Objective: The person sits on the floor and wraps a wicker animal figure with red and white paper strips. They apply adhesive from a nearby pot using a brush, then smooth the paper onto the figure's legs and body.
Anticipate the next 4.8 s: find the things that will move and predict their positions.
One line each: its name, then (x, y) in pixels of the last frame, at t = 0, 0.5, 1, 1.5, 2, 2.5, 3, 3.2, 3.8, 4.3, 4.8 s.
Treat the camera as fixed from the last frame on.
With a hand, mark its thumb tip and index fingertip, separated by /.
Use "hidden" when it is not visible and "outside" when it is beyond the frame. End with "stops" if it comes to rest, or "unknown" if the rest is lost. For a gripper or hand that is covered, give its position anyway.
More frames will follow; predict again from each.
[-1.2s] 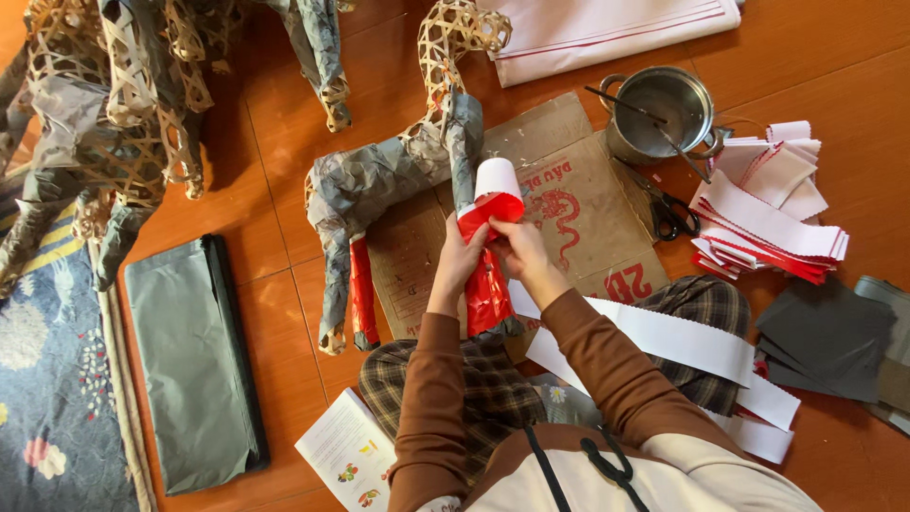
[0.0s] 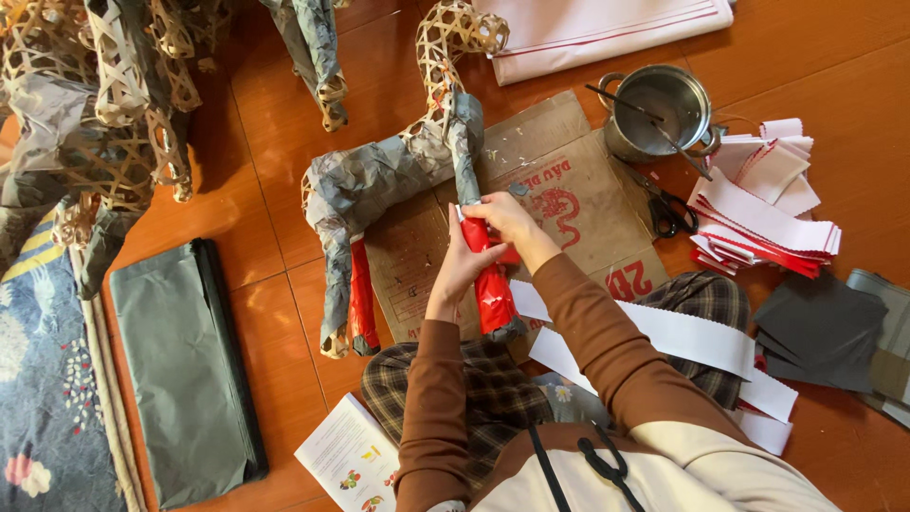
red and white paper strip: (476, 232) (421, 199) (499, 173) (476, 199) (458, 204) (440, 169) (482, 159) (483, 160) (462, 175) (454, 184) (460, 183)
left hand: (509, 245)/(453, 207) (406, 190)/(346, 178) (484, 161)/(469, 115) (483, 206)/(465, 200) (506, 232)/(476, 193) (430, 156)/(390, 119) (457, 157)/(447, 146) (480, 173)/(463, 172) (480, 196)/(451, 174) (443, 168)/(449, 168) (458, 175)/(465, 175)
right hand: (461, 210)/(467, 213) (458, 212)/(463, 199) (478, 189)/(484, 205) (480, 199)/(487, 214) (441, 178)/(454, 201) (451, 175)/(461, 169) (480, 172)/(480, 179) (478, 172)/(482, 183) (458, 170)/(468, 182) (445, 167)/(462, 166) (546, 166)/(553, 147)

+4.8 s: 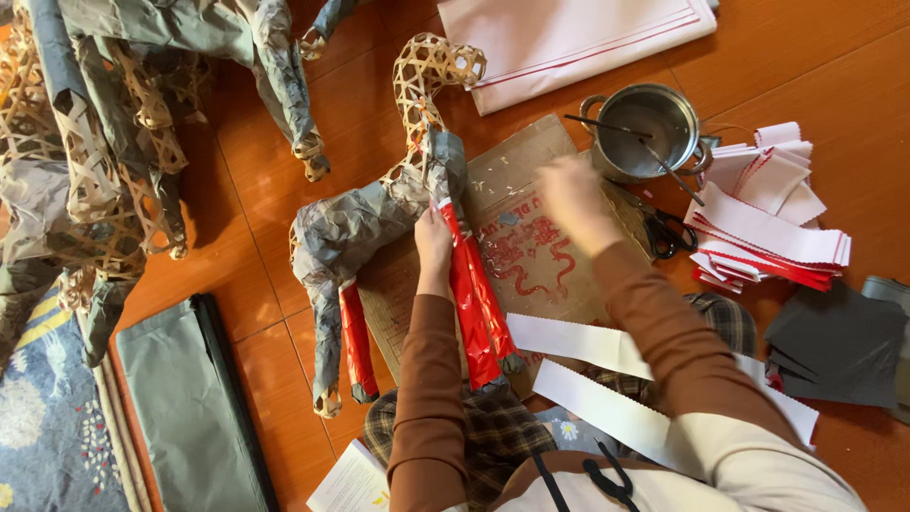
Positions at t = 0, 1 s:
thin glue brush: (674, 175) (495, 222)
left hand: (444, 208)/(453, 206) (401, 190)/(428, 189)
right hand: (534, 188)/(540, 168) (542, 252)/(520, 237)

